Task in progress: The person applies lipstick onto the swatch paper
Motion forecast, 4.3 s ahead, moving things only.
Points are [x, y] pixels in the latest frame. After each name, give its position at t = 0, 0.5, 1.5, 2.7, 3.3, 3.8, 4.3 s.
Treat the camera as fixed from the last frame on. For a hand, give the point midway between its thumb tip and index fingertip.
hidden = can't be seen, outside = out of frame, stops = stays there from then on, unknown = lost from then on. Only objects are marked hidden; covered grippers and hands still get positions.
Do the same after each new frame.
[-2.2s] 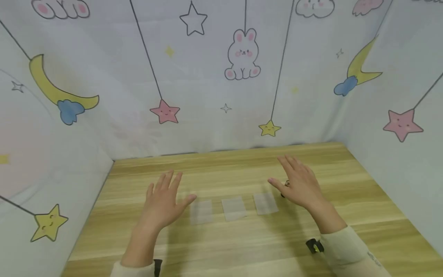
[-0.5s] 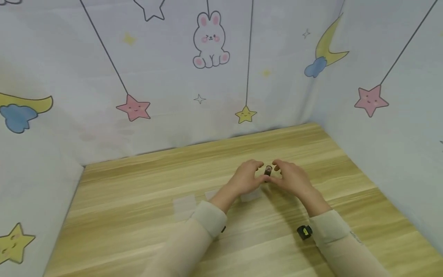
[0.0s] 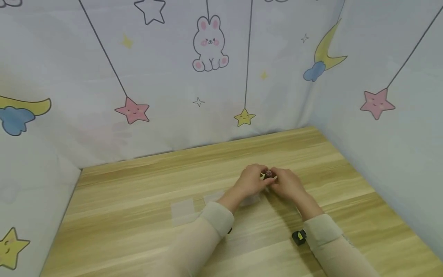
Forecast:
black lipstick tube with red tip: [269, 178] [267, 177] [262, 175] [250, 167] [248, 166] [244, 165] [244, 162]
clear lipstick cap: [269, 174] [267, 173] [258, 170] [244, 161] [240, 158] [234, 158] [233, 158]
left hand: [268, 176] [267, 175] [256, 170] [242, 160] [236, 158] [232, 157] [227, 156]
right hand: [264, 177] [263, 176] [252, 175] [238, 168] [236, 164] [231, 164] [231, 162]

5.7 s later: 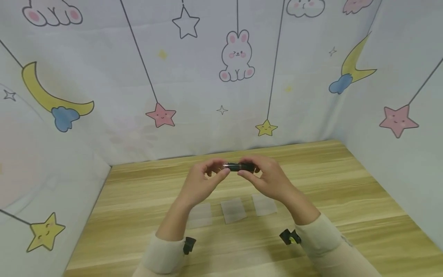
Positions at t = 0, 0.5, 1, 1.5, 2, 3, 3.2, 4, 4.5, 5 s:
black lipstick tube with red tip: [244, 167] [236, 166] [230, 165] [229, 167] [229, 167] [229, 168] [230, 169] [229, 169] [240, 159] [240, 158]
clear lipstick cap: [230, 166] [223, 165] [217, 166] [214, 167] [214, 168] [214, 169] [215, 170] [214, 170] [189, 162] [185, 163]
left hand: [225, 166] [217, 166] [213, 167] [216, 168] [215, 169] [215, 171] [215, 171] [213, 172] [190, 164] [186, 164]
right hand: [235, 168] [227, 167] [221, 168] [219, 169] [220, 170] [221, 170] [222, 171] [221, 171] [235, 161] [235, 160]

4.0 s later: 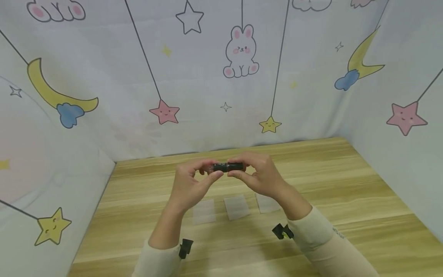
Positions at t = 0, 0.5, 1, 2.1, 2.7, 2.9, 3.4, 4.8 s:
black lipstick tube with red tip: [233, 166] [244, 156] [244, 156] [245, 156] [246, 156] stops
clear lipstick cap: [217, 167] [192, 159] [189, 160] [172, 175] [168, 183] [168, 186] [166, 195] [166, 208]
left hand: [217, 169] [194, 161] [189, 161] [173, 176] [170, 186] [169, 189] [168, 198] [167, 211]
right hand: [225, 168] [239, 158] [239, 157] [240, 157] [241, 158] stops

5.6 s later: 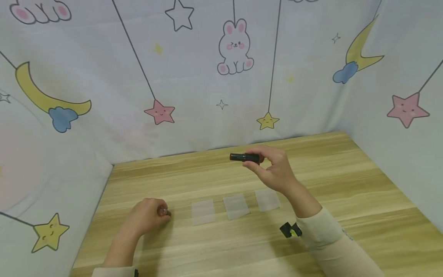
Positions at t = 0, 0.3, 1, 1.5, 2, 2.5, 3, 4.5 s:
black lipstick tube with red tip: [246, 157] [245, 158] [246, 158] [245, 158] [241, 159] [238, 160] [234, 164] [226, 164]
left hand: [166, 214] [166, 214] [168, 213] [177, 189] [200, 175] [214, 171] [225, 167] [220, 164]
right hand: [240, 159] [240, 159] [241, 160] [239, 160] [236, 161] [233, 162] [229, 165] [224, 165]

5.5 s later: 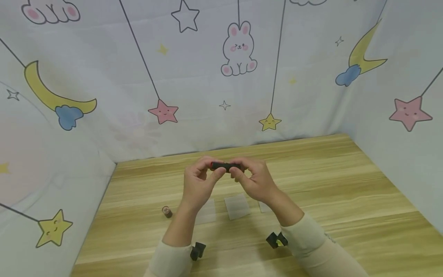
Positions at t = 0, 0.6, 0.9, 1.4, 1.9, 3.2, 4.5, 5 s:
black lipstick tube with red tip: [227, 166] [225, 169] [224, 171] [224, 173] [223, 175] [218, 174] [228, 170] [227, 171]
left hand: [221, 167] [219, 170] [220, 171] [221, 172] [220, 175] [217, 175] [191, 205] [195, 209]
right hand: [225, 168] [223, 170] [225, 173] [227, 175] [223, 174] [217, 176] [227, 171] [226, 172]

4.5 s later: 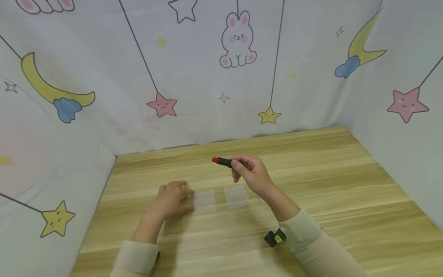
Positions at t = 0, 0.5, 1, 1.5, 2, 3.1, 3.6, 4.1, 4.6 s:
black lipstick tube with red tip: [227, 162] [226, 163] [224, 164] [215, 181] [210, 191] [210, 197] [210, 199] [212, 192] [223, 181]
left hand: [191, 198] [195, 201] [196, 202] [196, 203] [196, 202] [196, 202] [196, 202] [197, 200] [206, 188]
right hand: [226, 164] [225, 164] [223, 166] [210, 181] [206, 192] [205, 198] [205, 200] [207, 193] [218, 183]

